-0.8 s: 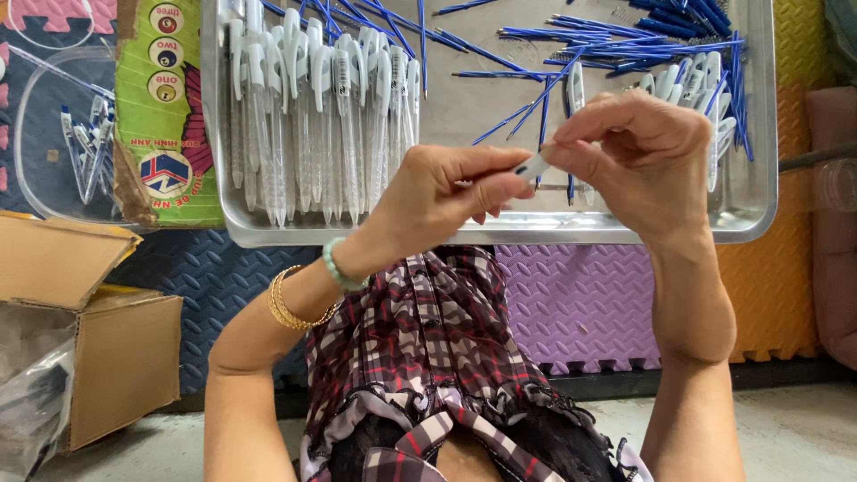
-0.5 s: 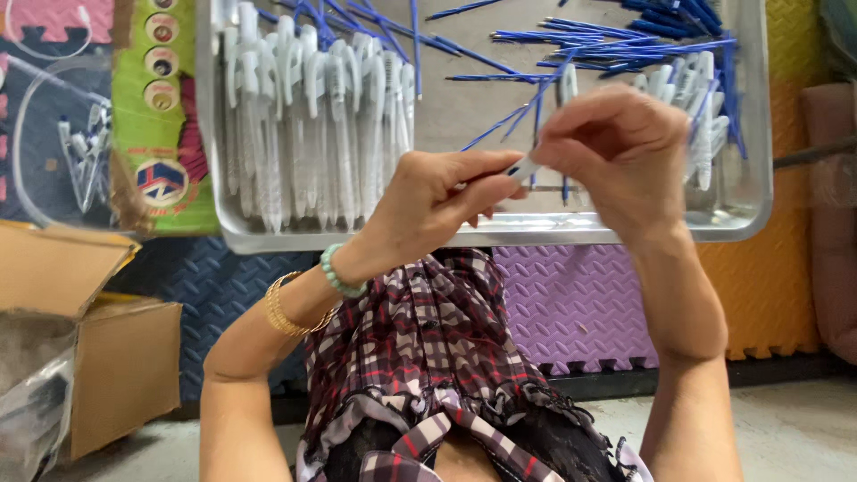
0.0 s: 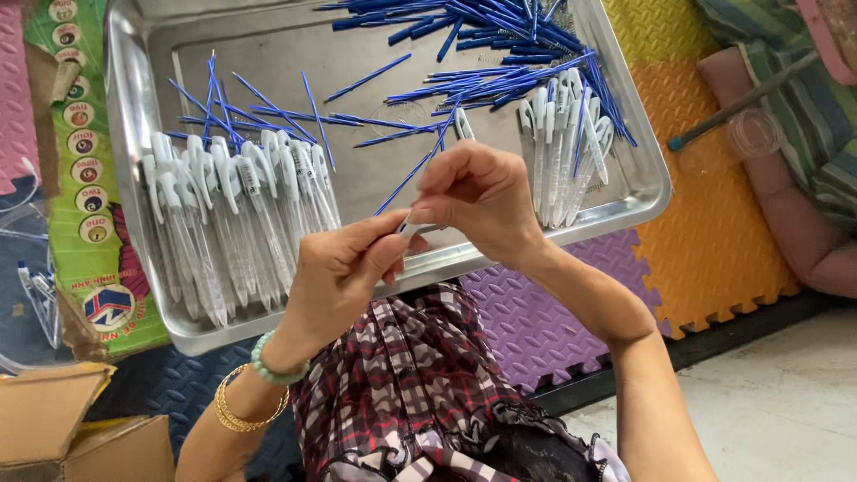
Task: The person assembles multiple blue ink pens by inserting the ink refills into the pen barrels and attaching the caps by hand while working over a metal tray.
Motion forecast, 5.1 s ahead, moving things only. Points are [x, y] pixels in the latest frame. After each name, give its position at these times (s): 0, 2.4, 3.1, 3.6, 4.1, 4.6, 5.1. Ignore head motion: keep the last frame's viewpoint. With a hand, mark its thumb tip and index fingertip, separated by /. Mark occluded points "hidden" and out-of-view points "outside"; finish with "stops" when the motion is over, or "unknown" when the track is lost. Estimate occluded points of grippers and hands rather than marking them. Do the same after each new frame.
clear pen with white clip and blue button: [414, 226] outside [44, 279] outside [29, 277] hidden hidden
left hand: [402, 242]/[419, 217] outside [45, 278]/[35, 252] outside [28, 284]/[2, 274] outside [366, 111]/[362, 99]
right hand: [402, 217]/[417, 189] [485, 150]/[476, 118] [494, 67]/[494, 48] [499, 66]/[476, 46] [490, 68]/[469, 54] [501, 50]/[492, 35] [478, 59]/[474, 58]

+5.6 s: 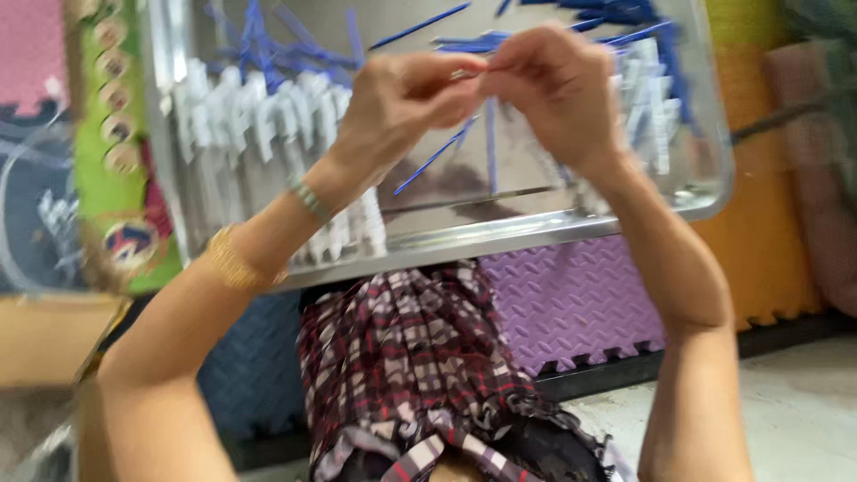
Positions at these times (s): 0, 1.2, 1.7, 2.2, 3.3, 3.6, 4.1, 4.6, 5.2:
clear pen barrel with white clip: [493, 138] [493, 138] [493, 138] [493, 138] [493, 138] [493, 138] [493, 138] [493, 138] [474, 107]
thin blue ink refill: [491, 150] [471, 118] [463, 123] [466, 82] [487, 95] [490, 96] [524, 75] [452, 108] [376, 35]
left hand: [480, 95]/[488, 69] [423, 77]/[423, 69] [408, 72]/[409, 62] [404, 68]/[406, 57] [423, 98]/[430, 83] [431, 111]/[438, 96] [446, 131]/[445, 106] [449, 122]/[453, 101] [404, 59]/[409, 31]
right hand: [476, 75]/[495, 68] [503, 113]/[488, 119] [513, 141]/[486, 113] [527, 108]/[512, 87] [551, 97]/[538, 86] [556, 79]/[553, 82] [556, 46]/[601, 28] [513, 85]/[532, 46] [513, 123]/[511, 112]

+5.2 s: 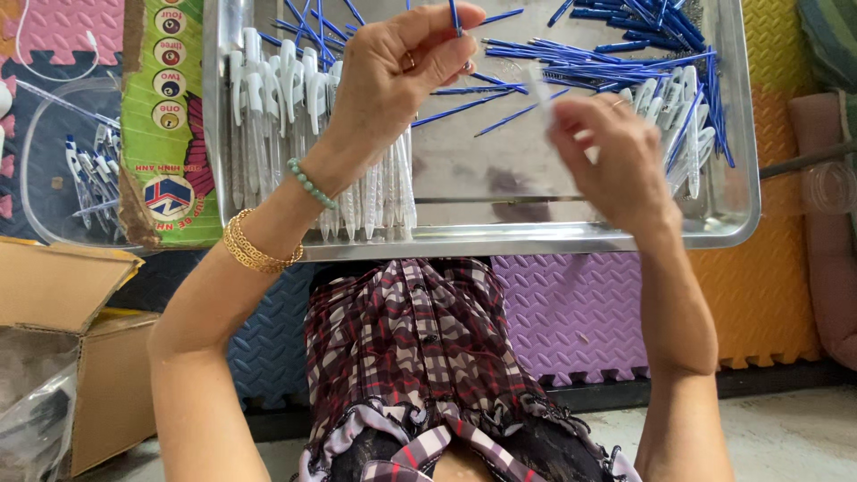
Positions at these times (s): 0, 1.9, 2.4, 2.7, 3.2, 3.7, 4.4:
clear pen barrel with white clip: [542, 102] [473, 99] [459, 92] [459, 98] [464, 82] [463, 76] [503, 113]
thin blue ink refill: [455, 19] [467, 125] [435, 139] [437, 136] hidden hidden hidden
dark blue pen plunger: hidden hidden hidden hidden [546, 38] [537, 52] [591, 77]
left hand: [473, 48]/[481, 22] [494, 72]/[502, 25] [482, 60]/[496, 21] [483, 63]/[506, 30] [506, 93]/[512, 39] [501, 80]/[515, 70] [519, 129]/[539, 86]
right hand: [557, 129]/[556, 117] [602, 34]/[595, 20] [585, 33]/[589, 29] unknown

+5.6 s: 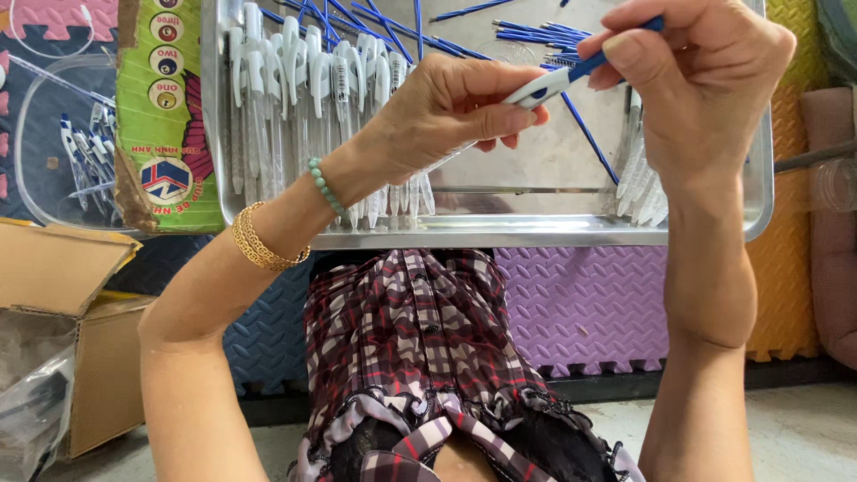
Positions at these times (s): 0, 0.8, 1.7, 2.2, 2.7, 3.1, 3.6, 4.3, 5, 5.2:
clear pen barrel with white clip: [516, 102] [513, 86] [523, 119] [523, 120] [517, 109] [516, 122] [510, 103] [517, 89] [493, 122] [493, 122]
dark blue pen plunger: [609, 50] [566, 53] [555, 93] [549, 112] [584, 86] [580, 103] [573, 81] [582, 56] [578, 55] [575, 55]
left hand: [527, 123]/[550, 80] [535, 107]/[552, 64] [525, 136]/[553, 96] [534, 140]/[542, 108] [530, 125]/[538, 103] [524, 140]/[545, 119] [531, 117]/[544, 85] [532, 112]/[552, 66] [516, 82]/[540, 96] [513, 91]/[534, 87]
right hand: [615, 20]/[610, 25] [581, 74]/[569, 50] [586, 93]/[599, 120] [594, 87]/[570, 88] [588, 81]/[622, 69] [581, 98]/[592, 89] [589, 68]/[589, 69] [592, 51]/[592, 58] [595, 24]/[619, 24] [592, 27]/[613, 24]

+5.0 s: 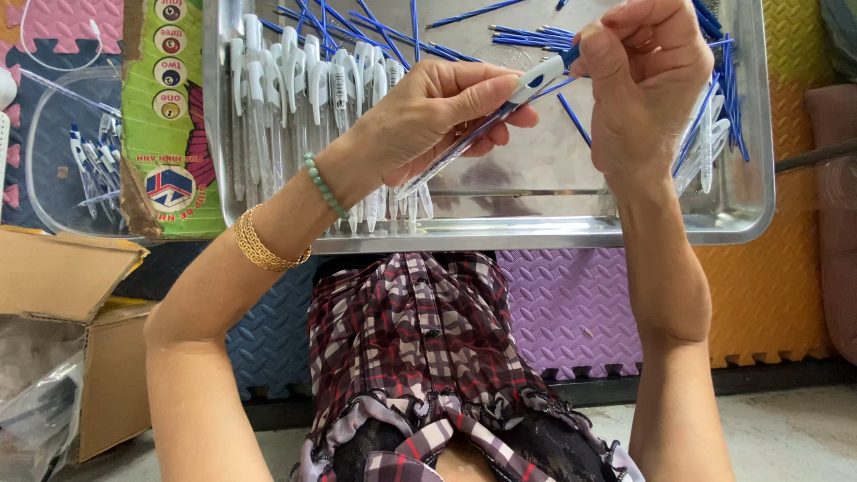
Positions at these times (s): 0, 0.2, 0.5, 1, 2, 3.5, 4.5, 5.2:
thin blue ink refill: [471, 137] [471, 137] [470, 136] [469, 135] [470, 136] [451, 146] [455, 144] [461, 139]
dark blue pen plunger: [570, 55] [568, 55] [564, 53] [552, 73] [561, 79] [557, 91] [559, 105] [559, 86]
left hand: [509, 83]/[534, 97] [506, 92]/[529, 88] [506, 89]/[528, 90] [502, 99]/[524, 99] [511, 105]/[528, 102] [508, 111]/[528, 106] [510, 119]/[527, 117] [508, 107]/[529, 108]
right hand: [587, 24]/[611, 24] [583, 28]/[605, 24] [585, 28]/[612, 23] [551, 61]/[582, 39] [552, 52]/[586, 38] [566, 81]/[582, 61] [567, 80]/[589, 69] [563, 64]/[587, 60]

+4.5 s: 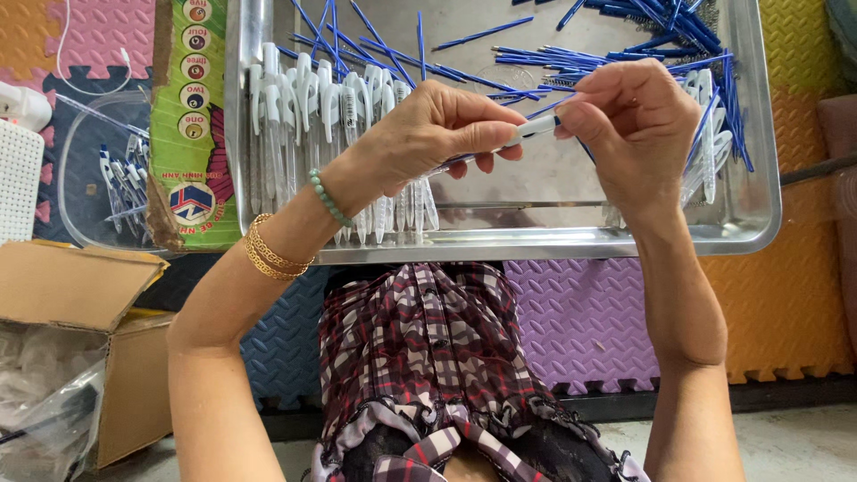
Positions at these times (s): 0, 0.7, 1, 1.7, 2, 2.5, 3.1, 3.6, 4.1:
clear pen barrel with white clip: [493, 145] [483, 145] [508, 128] stops
thin blue ink refill: [459, 159] [465, 154] [502, 132] [498, 135] [498, 137] stops
dark blue pen plunger: [557, 120] [556, 103] [595, 87] [590, 95] [594, 97] [590, 95] [594, 75] [595, 74] [589, 78]
left hand: [510, 135]/[527, 132] [508, 124]/[529, 124] [491, 145]/[518, 130] [490, 151]/[513, 126] [493, 154]/[512, 127] [504, 153]/[517, 132] [495, 154]/[516, 131] stops
right hand: [564, 97]/[585, 87] [560, 83]/[582, 78] [604, 63]/[628, 65] [587, 82]/[608, 76] [604, 81]/[619, 70] [589, 76]/[612, 72] [608, 60]/[627, 34] [618, 50]/[646, 37] [599, 56]/[622, 57]

